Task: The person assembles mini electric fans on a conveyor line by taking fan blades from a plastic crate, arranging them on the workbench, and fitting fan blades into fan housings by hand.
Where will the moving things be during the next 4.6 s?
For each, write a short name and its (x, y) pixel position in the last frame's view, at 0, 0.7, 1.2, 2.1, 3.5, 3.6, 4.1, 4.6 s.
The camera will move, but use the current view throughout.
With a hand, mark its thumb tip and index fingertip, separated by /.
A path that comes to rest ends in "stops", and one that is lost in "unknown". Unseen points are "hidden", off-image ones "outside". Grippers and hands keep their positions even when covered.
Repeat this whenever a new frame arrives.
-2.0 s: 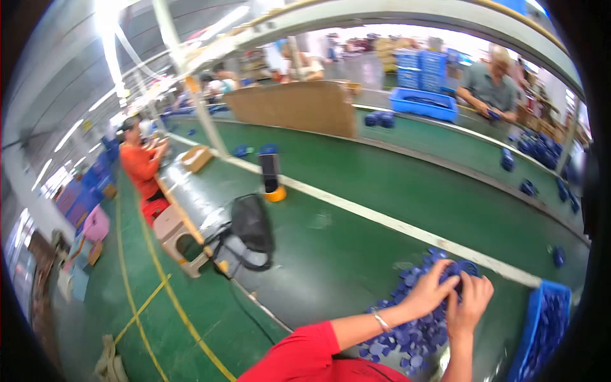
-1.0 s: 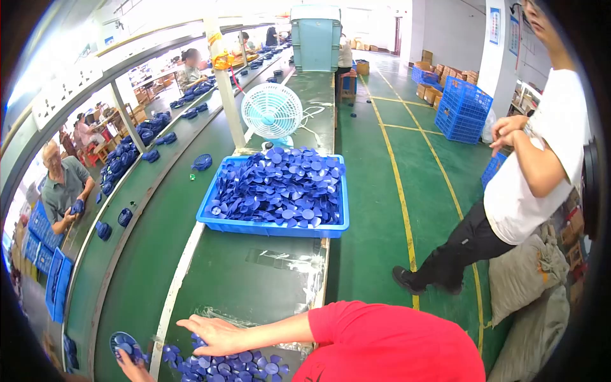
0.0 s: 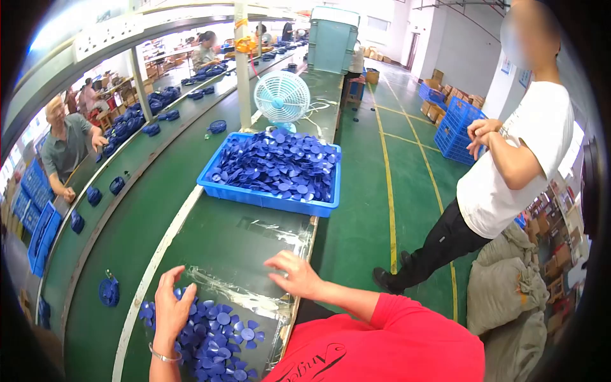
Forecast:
left hand: (192, 288)/(182, 269) (297, 208)/(287, 184) (307, 202)/(297, 173) (315, 188)/(297, 154) (306, 181)/(296, 150) (307, 175)/(298, 148) (302, 176)/(291, 149) (299, 166)/(298, 139)
right hand: (272, 274)/(269, 263) (328, 167)/(336, 159) (340, 151)/(348, 147) (294, 139)/(302, 135) (290, 146)/(304, 146) (292, 145)/(306, 144) (288, 149)/(306, 145) (294, 133)/(311, 132)

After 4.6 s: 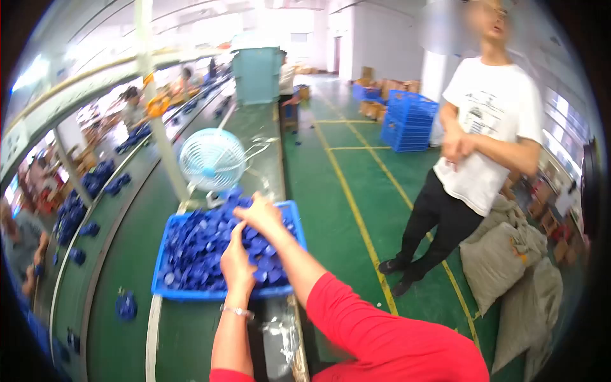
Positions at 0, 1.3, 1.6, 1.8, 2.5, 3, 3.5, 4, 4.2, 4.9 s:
bunch of blue fan blades: (250, 229) outside outside outside outside hidden hidden hidden hidden hidden
left hand: (254, 256)/(242, 224) outside outside outside outside unknown
right hand: (237, 211)/(256, 200) outside/(163, 366) outside/(174, 363) outside outside outside outside outside outside outside

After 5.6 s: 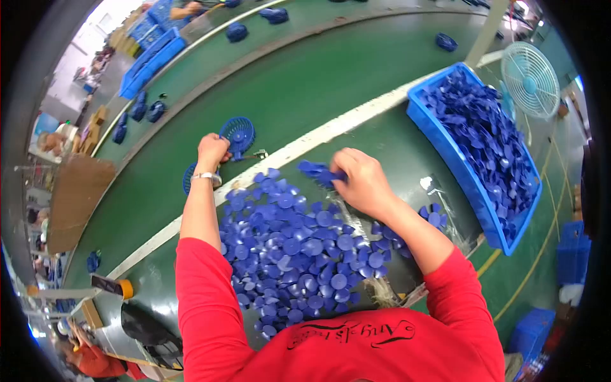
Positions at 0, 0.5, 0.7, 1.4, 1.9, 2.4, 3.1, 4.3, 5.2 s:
blue fan housing: (237, 135) (180, 181) (183, 223) (257, 354) (293, 322) (320, 276) (410, 64) stops
blue fan housing: (190, 179) (190, 179) (190, 179) (190, 179) (190, 179) (190, 179) (256, 134) (282, 300) (243, 167)
blue fan blade: (433, 218) (433, 217) (426, 219) (317, 273) (298, 273) (304, 248) (345, 73) hidden hidden
left hand: (225, 139)/(226, 143) (168, 174)/(175, 173) (168, 207)/(179, 206) (256, 271)/(270, 253) (296, 277)/(279, 260) (302, 249)/(285, 228) (238, 134)/(236, 136) (271, 267)/(255, 248) (223, 220)/(215, 206)
right hand: (337, 185)/(337, 172) (438, 221)/(441, 208) (440, 236)/(440, 217) (333, 283)/(328, 269) (303, 287)/(305, 255) (308, 252)/(319, 225) (339, 190)/(329, 183) (280, 282)/(287, 252) (408, 221)/(412, 210)

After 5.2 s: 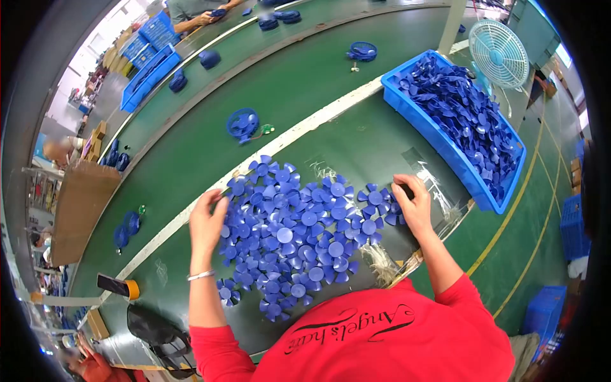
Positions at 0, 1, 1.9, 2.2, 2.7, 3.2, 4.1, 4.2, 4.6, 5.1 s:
blue fan blade: hidden hidden hidden hidden hidden (385, 204) (383, 200) (385, 202) (361, 177) (326, 174)
left hand: (225, 201)/(218, 190) (253, 222)/(245, 214) (273, 251)/(272, 242) (236, 194)/(225, 184) (223, 211)/(216, 198) (230, 301)/(213, 281) (270, 316)/(259, 319) (275, 319)/(264, 322) (288, 315)/(285, 311) (205, 157)/(205, 164)
right hand: (392, 187)/(394, 178) (307, 193)/(299, 181) (281, 194)/(281, 188) (263, 170)/(265, 168) (311, 180)/(311, 175) (382, 214)/(379, 209) (386, 207)/(388, 203) (385, 208)/(388, 205) (367, 184)/(362, 177) (331, 181)/(324, 163)

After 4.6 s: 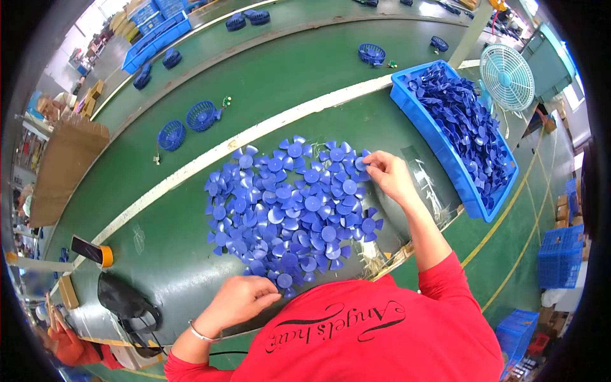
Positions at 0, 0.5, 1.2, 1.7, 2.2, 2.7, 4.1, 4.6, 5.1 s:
blue fan housing: (202, 116) (202, 116) (244, 109) (252, 146) (272, 158) (310, 53) stops
blue fan housing: (172, 135) (172, 135) (172, 135) (172, 135) (172, 135) (248, 86) (254, 161) (247, 186) (267, 107)
blue fan blade: (363, 163) (328, 156) (299, 117) (285, 129) (295, 147) (313, 69) hidden hidden hidden
left hand: (276, 295)/(272, 290) (206, 122)/(204, 129) (238, 101)/(243, 105) (276, 138)/(260, 122) (287, 156)/(275, 138) (253, 86)/(247, 90) (270, 150)/(260, 136) (269, 178)/(252, 160) (236, 150)/(228, 142)
right hand: (368, 170)/(365, 163) (334, 162)/(329, 143) (302, 133)/(294, 107) (290, 151)/(280, 125) (288, 164)/(295, 139) (340, 86)/(351, 78) (283, 168)/(274, 143) (266, 188)/(273, 164) (288, 122)/(292, 111)

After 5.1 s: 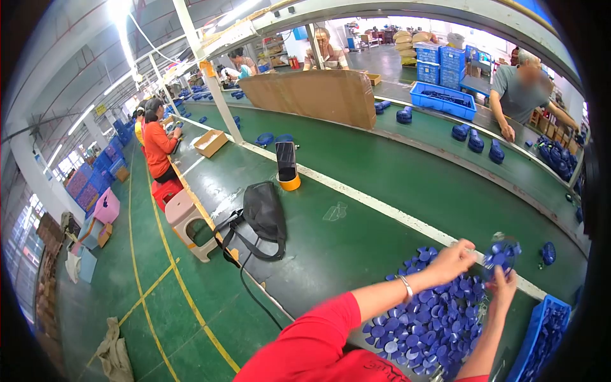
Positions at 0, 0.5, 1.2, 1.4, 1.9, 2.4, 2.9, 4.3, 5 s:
blue fan housing: (502, 254) (522, 252) stops
blue fan blade: hidden hidden hidden (458, 299) (447, 293) (499, 309) (503, 301) (500, 303) (492, 315)
left hand: (471, 257)/(468, 246) (393, 224)/(393, 225) (424, 250)/(428, 244) (425, 248)/(427, 245) (423, 242)/(424, 238) (424, 241)/(424, 240) (420, 242)/(421, 243) (407, 243)/(411, 240) (405, 236)/(407, 232)
right hand: (497, 270)/(500, 266) (504, 307)/(503, 307) (483, 294)/(484, 291) (459, 304)/(465, 294) (452, 300)/(457, 289) (496, 311)/(503, 310) (499, 309)/(505, 309) (493, 311)/(500, 310) (490, 317)/(497, 314)

